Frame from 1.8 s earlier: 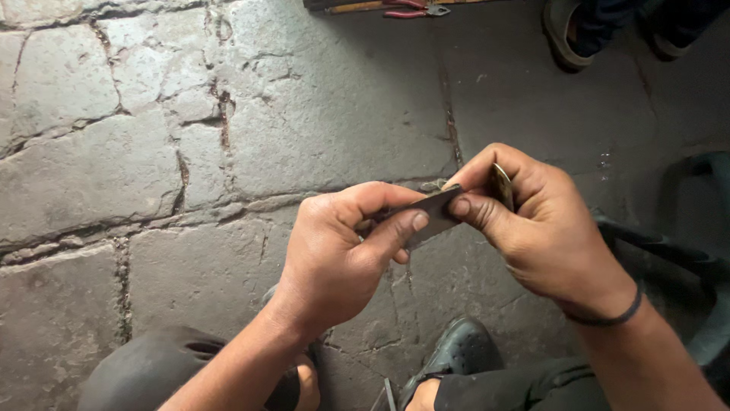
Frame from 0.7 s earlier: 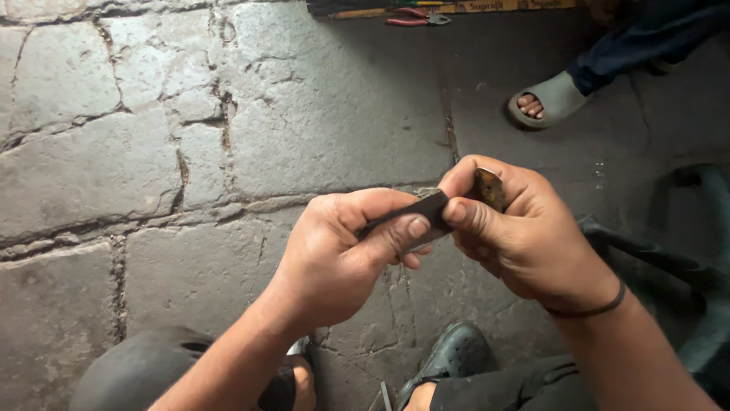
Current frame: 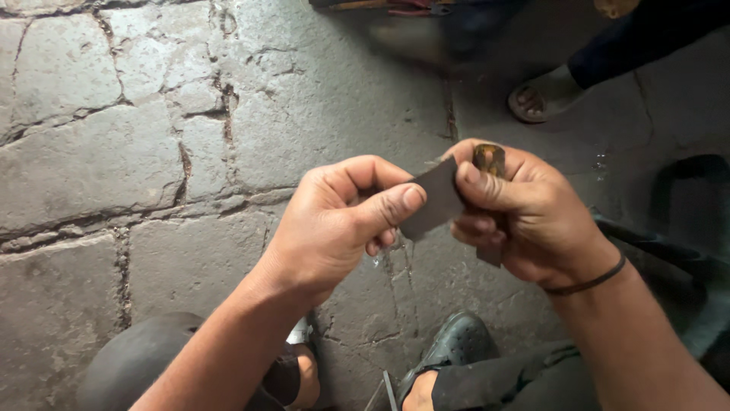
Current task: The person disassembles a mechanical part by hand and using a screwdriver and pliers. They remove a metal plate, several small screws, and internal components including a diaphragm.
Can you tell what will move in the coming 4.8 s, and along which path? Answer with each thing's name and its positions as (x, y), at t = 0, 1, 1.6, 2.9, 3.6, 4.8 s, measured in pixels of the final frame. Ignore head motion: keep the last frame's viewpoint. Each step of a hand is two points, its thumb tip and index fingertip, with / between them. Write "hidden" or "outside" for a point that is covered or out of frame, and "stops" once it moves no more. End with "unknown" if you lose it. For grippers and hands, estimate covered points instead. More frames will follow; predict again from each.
dark grey rectangular plate: (431, 200) (400, 173) (390, 186) (429, 160) (466, 202) hidden
flat yellowish metal blade: (489, 200) hidden hidden (484, 168) (524, 201) hidden
left hand: (413, 196)/(416, 198) (388, 174)/(386, 175) (381, 195)/(381, 194) (433, 157)/(428, 154) (467, 208)/(470, 208) (303, 274)/(303, 263)
right hand: (467, 164)/(451, 177) (490, 249)/(504, 206) (523, 322)/(541, 279) (466, 165)/(462, 127) (506, 194)/(504, 201) outside

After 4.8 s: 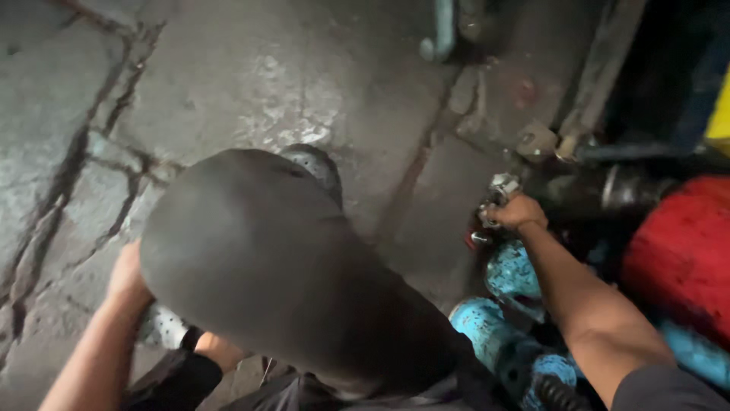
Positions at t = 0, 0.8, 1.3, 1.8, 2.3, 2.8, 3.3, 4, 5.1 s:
round metal pump housing: (493, 213) (507, 206) (362, 146) (162, 192) (179, 174) (159, 184) (163, 195) (157, 196) outside
bunch of small screws: hidden hidden hidden (154, 193) (182, 169) (207, 147) (278, 127) (264, 130) (263, 145)
left hand: (182, 258)/(174, 249) (166, 268)/(146, 240) (194, 201)/(202, 211) (119, 194)/(144, 173) (155, 157)/(157, 159) (99, 184)/(140, 170) (121, 183)/(155, 171) (113, 184)/(147, 173) outside
right hand: (486, 209)/(508, 198) (498, 215)/(530, 200) (351, 157)/(365, 117) (246, 95)/(259, 86) (192, 135)/(179, 163) (209, 119)/(184, 135) (285, 127)/(277, 127) (270, 120)/(259, 117) (98, 32)/(85, 18)

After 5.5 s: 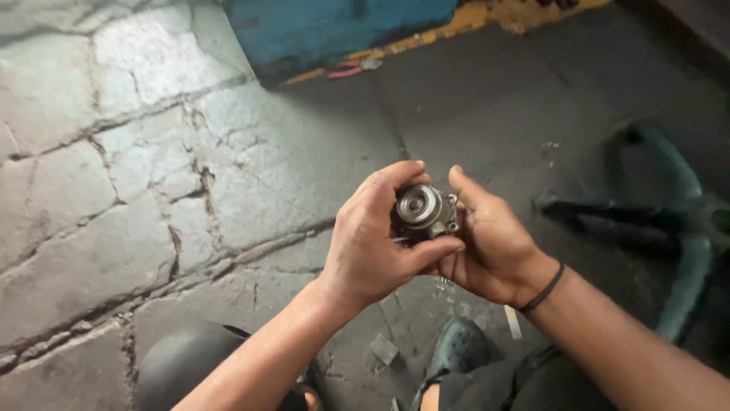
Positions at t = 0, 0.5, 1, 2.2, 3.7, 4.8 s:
round metal pump housing: (424, 210) (430, 211) (417, 200) (342, 188) (337, 160) (361, 207)
red-handled pliers: (355, 69) (355, 69) (355, 69) hidden (366, 88) (499, 304)
green and yellow screwdriver: (335, 57) (335, 57) (335, 57) hidden (372, 97) (513, 305)
left hand: (461, 244)/(416, 161) (410, 222)/(398, 205) (398, 206)/(395, 194) (324, 170)/(347, 188) (347, 157)/(330, 156) (340, 191)/(376, 207)
right hand: (455, 171)/(398, 202) (451, 164)/(400, 194) (435, 159)/(395, 183) (430, 244)/(419, 237) (377, 111)/(386, 92) (500, 307)/(516, 298)

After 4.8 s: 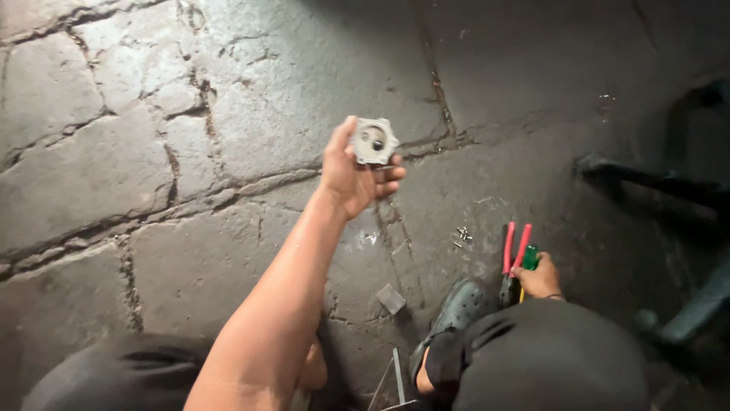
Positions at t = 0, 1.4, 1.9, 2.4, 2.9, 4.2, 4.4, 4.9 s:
round metal pump housing: (373, 142) (356, 182) (345, 184) (344, 175) (339, 143) (359, 168) (363, 167) (349, 160)
red-handled pliers: (512, 263) (482, 240) (480, 236) (491, 233) (513, 221) (434, 94) (419, 102) (400, 104)
green and yellow screwdriver: (528, 265) hidden hidden hidden (481, 280) stops
left hand: (351, 120)/(390, 143) (340, 164)/(362, 158) (323, 164)/(355, 164) (316, 148)/(373, 143) (308, 117)/(370, 111) (338, 134)/(372, 139) (345, 133)/(381, 138) (326, 129)/(358, 129)
right hand: (513, 265)/(532, 258) (472, 254)/(495, 241) (471, 250)/(496, 248) (479, 249)/(497, 246) (511, 213)/(509, 226) (455, 29)/(442, 3) (442, 42)/outside (424, 65)/(431, 12)

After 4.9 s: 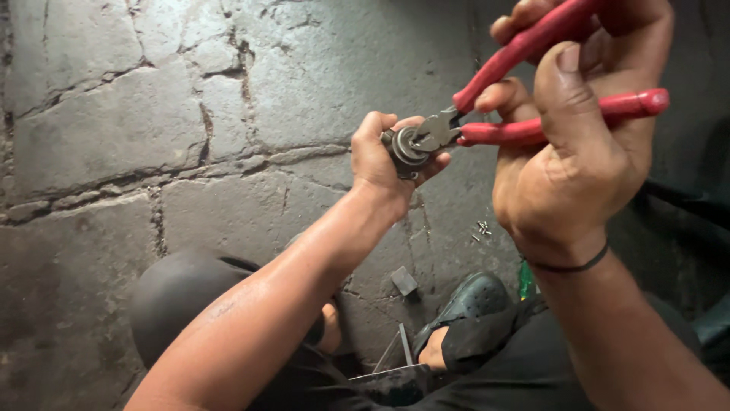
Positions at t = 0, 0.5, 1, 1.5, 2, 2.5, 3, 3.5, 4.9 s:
round metal pump housing: (407, 150) (413, 148) (431, 176) (436, 168) (437, 174) (447, 170) (448, 165) (449, 169) (434, 155)
red-handled pliers: (513, 100) (518, 103) (520, 129) (542, 106) (533, 115) (579, 102) (589, 99) (568, 103) (550, 94)
left hand: (391, 116)/(420, 120) (397, 116)/(422, 118) (430, 142)/(454, 153) (438, 135)/(459, 148) (442, 142)/(461, 156) (446, 136)/(468, 155) (441, 136)/(478, 151) (442, 140)/(479, 154) (424, 130)/(457, 134)
right hand: (567, 65)/(586, 15) (581, 65)/(612, 7) (517, 111)/(553, 32) (543, 76)/(566, 6) (530, 87)/(543, 21) (589, 68)/outside (610, 65)/outside (584, 74)/(602, 10) (588, 39)/outside

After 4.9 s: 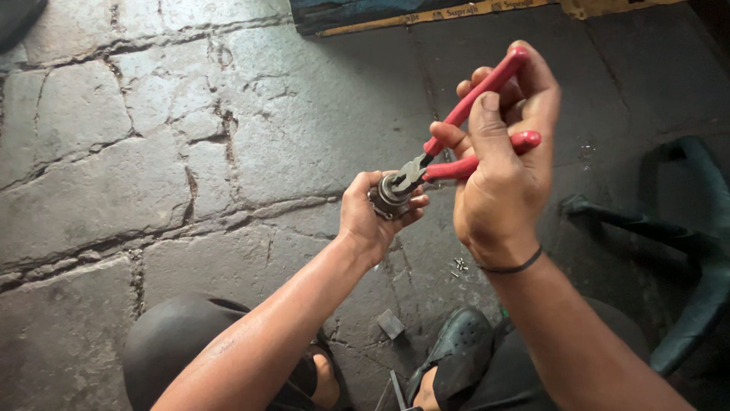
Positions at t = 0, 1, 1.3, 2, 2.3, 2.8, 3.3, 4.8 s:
round metal pump housing: (390, 196) (383, 185) (385, 190) (396, 200) (394, 198) (399, 189) (399, 183) (393, 187)
red-handled pliers: (459, 146) (397, 236) stops
left hand: (378, 175)/(408, 176) (367, 162)/(389, 162) (371, 166)/(393, 165) (385, 172)/(408, 178) (382, 170)/(402, 178) (381, 159)/(393, 170) stops
right hand: (486, 100)/(514, 48) (413, 199)/(418, 199) (413, 182)/(423, 173) (410, 197)/(407, 185) (405, 194)/(417, 184) (406, 185)/(418, 180) (409, 179)/(419, 174) (404, 187)/(409, 176)

